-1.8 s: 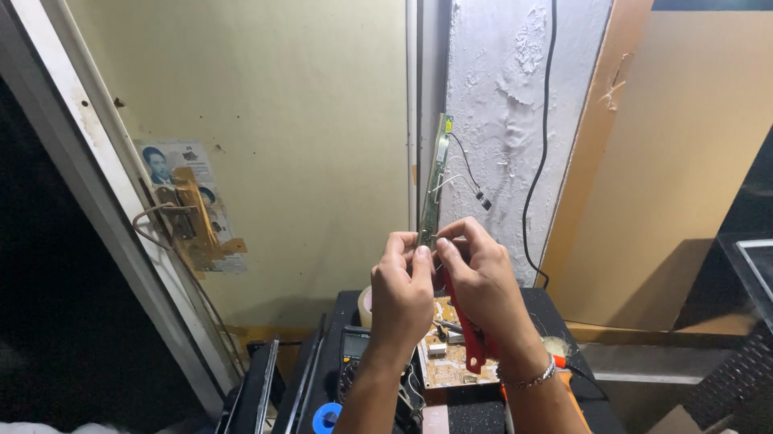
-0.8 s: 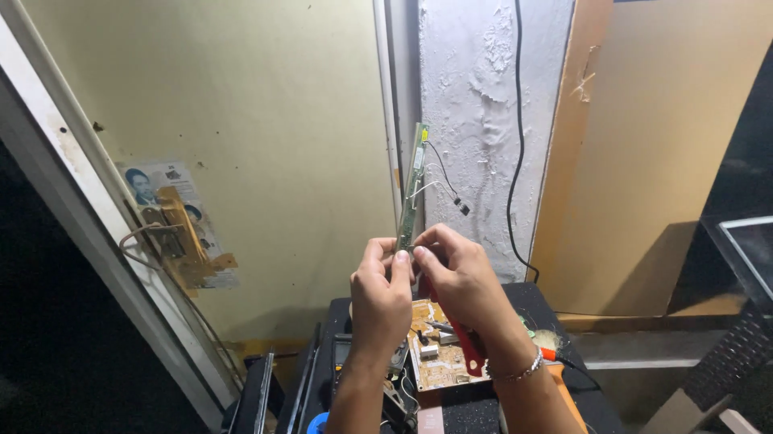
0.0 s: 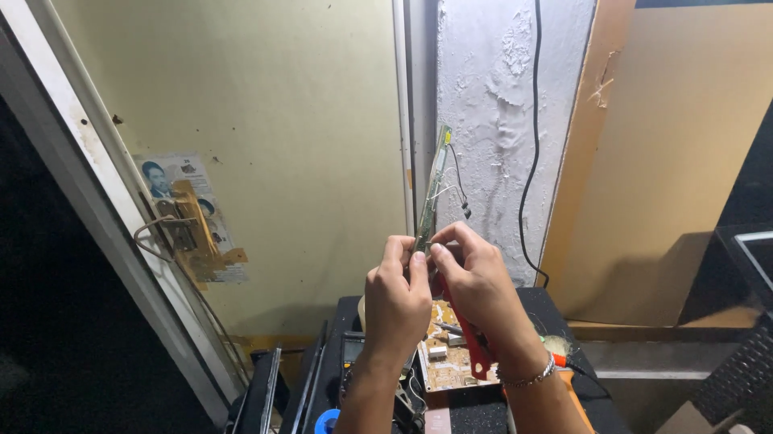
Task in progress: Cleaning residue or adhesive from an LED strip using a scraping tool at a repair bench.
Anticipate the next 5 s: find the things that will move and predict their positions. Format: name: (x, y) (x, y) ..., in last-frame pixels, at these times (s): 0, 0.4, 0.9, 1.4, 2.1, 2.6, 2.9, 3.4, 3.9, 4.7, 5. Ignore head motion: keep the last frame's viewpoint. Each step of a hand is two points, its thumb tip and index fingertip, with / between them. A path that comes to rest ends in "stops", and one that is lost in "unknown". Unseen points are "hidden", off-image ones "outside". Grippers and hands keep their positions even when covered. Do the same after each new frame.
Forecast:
red utility knife: (467, 332) (463, 331) (459, 331) (460, 332) (466, 328) (462, 329) (463, 328) (457, 283) (460, 274) (466, 262) (474, 261)

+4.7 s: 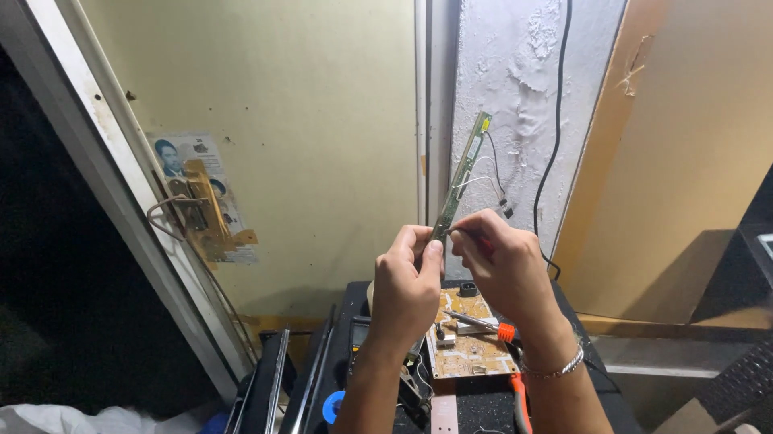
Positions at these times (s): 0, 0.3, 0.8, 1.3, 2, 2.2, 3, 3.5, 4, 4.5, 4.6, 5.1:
long green circuit strip with wires: (453, 199) (459, 200) (460, 199) (457, 202) (455, 200) (452, 201) (453, 201) (452, 199) (449, 194) (449, 197) (449, 200) (432, 196)
red utility knife: (483, 248) (491, 248) hidden hidden hidden hidden hidden hidden (501, 326) (505, 304) (505, 299) (509, 275)
left hand: (432, 243)/(444, 241) (435, 245)/(448, 245) (437, 243)/(449, 242) (435, 246)/(447, 243) (433, 245)/(448, 244) (432, 244)/(447, 242) (431, 246)/(445, 241) (432, 246)/(446, 241) (432, 242)/(446, 237) (429, 244)/(441, 239) (430, 244)/(443, 240) (425, 229)/(433, 256)
right hand: (458, 237)/(451, 231) (463, 232)/(457, 232) (461, 231)/(457, 230) (457, 238)/(453, 235) (456, 235)/(452, 236) (455, 232)/(450, 233) (452, 236)/(448, 235) (453, 235)/(451, 234) (449, 233)/(443, 236) (449, 236)/(446, 235) (452, 238)/(447, 238) (506, 209)/(509, 216)

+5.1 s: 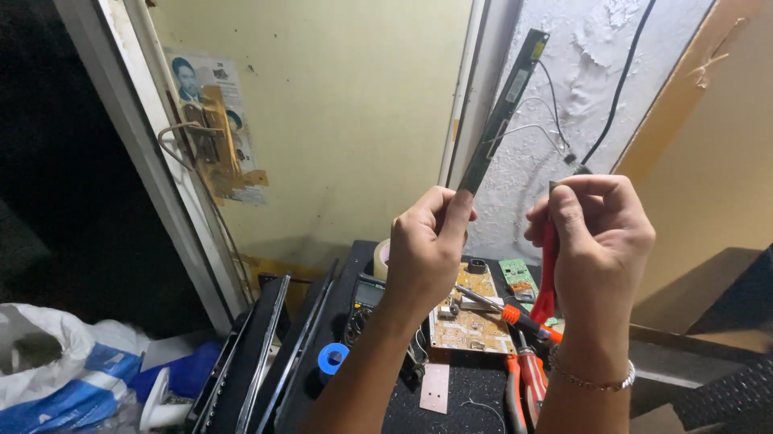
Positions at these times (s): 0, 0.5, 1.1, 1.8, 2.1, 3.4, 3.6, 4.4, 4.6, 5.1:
long green circuit strip with wires: (482, 159) (486, 163) (493, 159) hidden hidden (509, 168) (528, 164) (441, 151) (430, 149) (421, 146)
red utility knife: (548, 259) (541, 262) (524, 264) (504, 277) (490, 271) (518, 243) (516, 239) (542, 291) (561, 286) (542, 264)
left hand: (468, 195)/(468, 226) (478, 222)/(480, 224) (509, 219)/(506, 220) unknown
right hand: (561, 188)/(562, 196) (546, 193)/(543, 198) (551, 190)/(545, 197) (530, 189)/(516, 183) (517, 198)/(510, 195) (548, 202)/(526, 212) (539, 200)/(520, 213) (572, 238)/(544, 234) (597, 232)/(576, 223) (548, 261)/(526, 247)

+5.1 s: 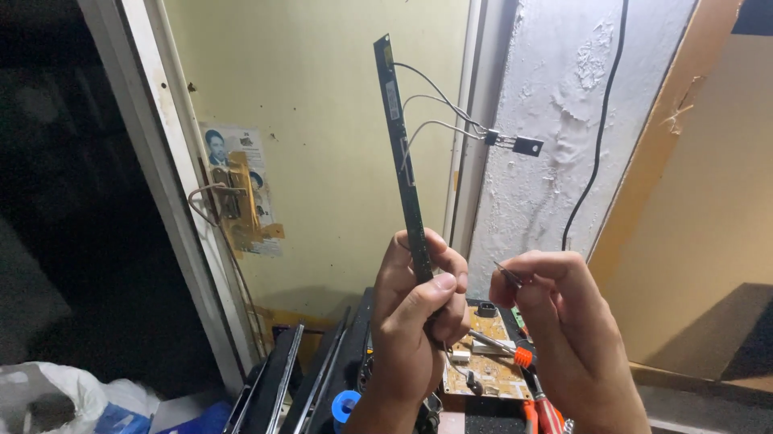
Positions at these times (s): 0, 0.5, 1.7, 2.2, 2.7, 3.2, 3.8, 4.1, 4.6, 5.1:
long green circuit strip with wires: (408, 195) (407, 192) (411, 190) (410, 195) (404, 194) (407, 192) (417, 192) (418, 194) (401, 195) (392, 201)
red utility knife: (522, 293) (522, 307) (515, 312) (503, 309) (527, 301) (516, 305) (523, 305) (518, 307) (543, 288) (545, 292)
left hand: (446, 279)/(445, 258) (438, 285)/(441, 267) (441, 281)/(443, 263) (443, 276)/(442, 262) (439, 273)/(438, 259) (443, 275)/(440, 263) (453, 278)/(448, 264) (452, 272)/(450, 265) (438, 265)/(435, 258) (419, 252)/(431, 244)
right hand: (526, 290)/(507, 278) (489, 315)/(488, 280) (487, 305)/(465, 275) (483, 304)/(463, 273) (488, 293)/(484, 263) (481, 306)/(474, 271) (487, 301)/(471, 269) (486, 294)/(469, 270) (503, 275)/(499, 250) (511, 280)/(510, 260)

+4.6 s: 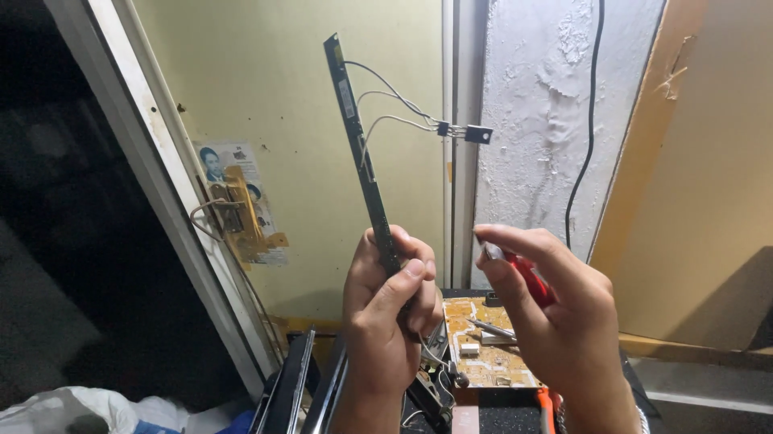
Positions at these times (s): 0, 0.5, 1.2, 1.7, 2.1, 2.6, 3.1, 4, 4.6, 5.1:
long green circuit strip with wires: (372, 194) (366, 200) (305, 238) (309, 240) (307, 240) (308, 241) (305, 243) stops
red utility knife: (527, 275) (531, 279) (475, 322) (472, 322) (472, 321) (471, 326) (468, 325) (470, 316) stops
left hand: (417, 261)/(413, 255) (399, 250)/(410, 240) (362, 265)/(352, 259) (356, 264)/(349, 259) stops
right hand: (486, 265)/(479, 239) (496, 269)/(493, 248) (436, 330)/(418, 307) (437, 324)/(412, 300) (435, 325)/(412, 299) (436, 324)/(409, 290) (431, 322)/(406, 294) (439, 313)/(415, 291) (431, 327)/(426, 309) (431, 324)/(416, 298)

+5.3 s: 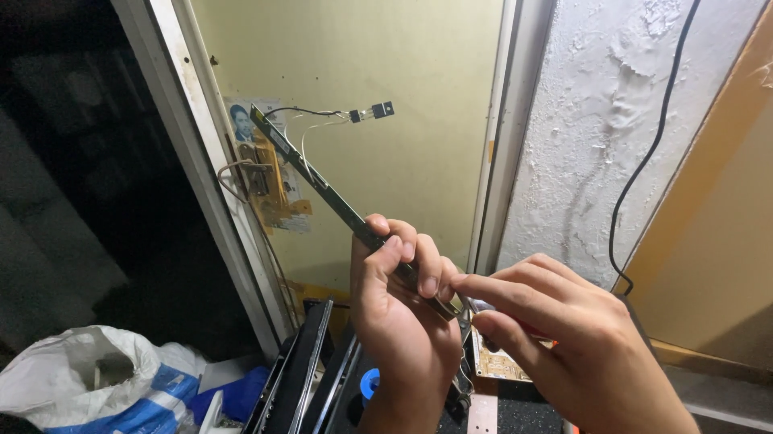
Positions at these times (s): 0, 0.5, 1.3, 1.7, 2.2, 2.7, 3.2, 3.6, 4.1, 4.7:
long green circuit strip with wires: (344, 211) (345, 209) (484, 182) (543, 173) (567, 181) (580, 187) (566, 193) (557, 192) (556, 176) (533, 177)
red utility knife: (525, 324) (530, 309) (593, 301) (627, 278) (619, 273) (614, 281) (576, 321) (565, 320) (581, 303) (591, 301)
left hand: (402, 246)/(390, 236) (405, 246)/(392, 238) (466, 227)/(510, 235) (505, 236)/(556, 251) (527, 247)/(543, 246) (537, 257)/(548, 243) (536, 255)/(547, 243) (521, 247)/(532, 236) (520, 251)/(530, 235) (503, 248)/(525, 232)
right hand: (478, 318)/(454, 279) (493, 300)/(472, 271) (635, 253)/(628, 250) (578, 255)/(573, 238) (568, 249)/(579, 240) (564, 255)/(573, 246) (555, 252)/(563, 251) (544, 244)/(543, 247) (576, 239)/(577, 233) (602, 234)/(580, 238)

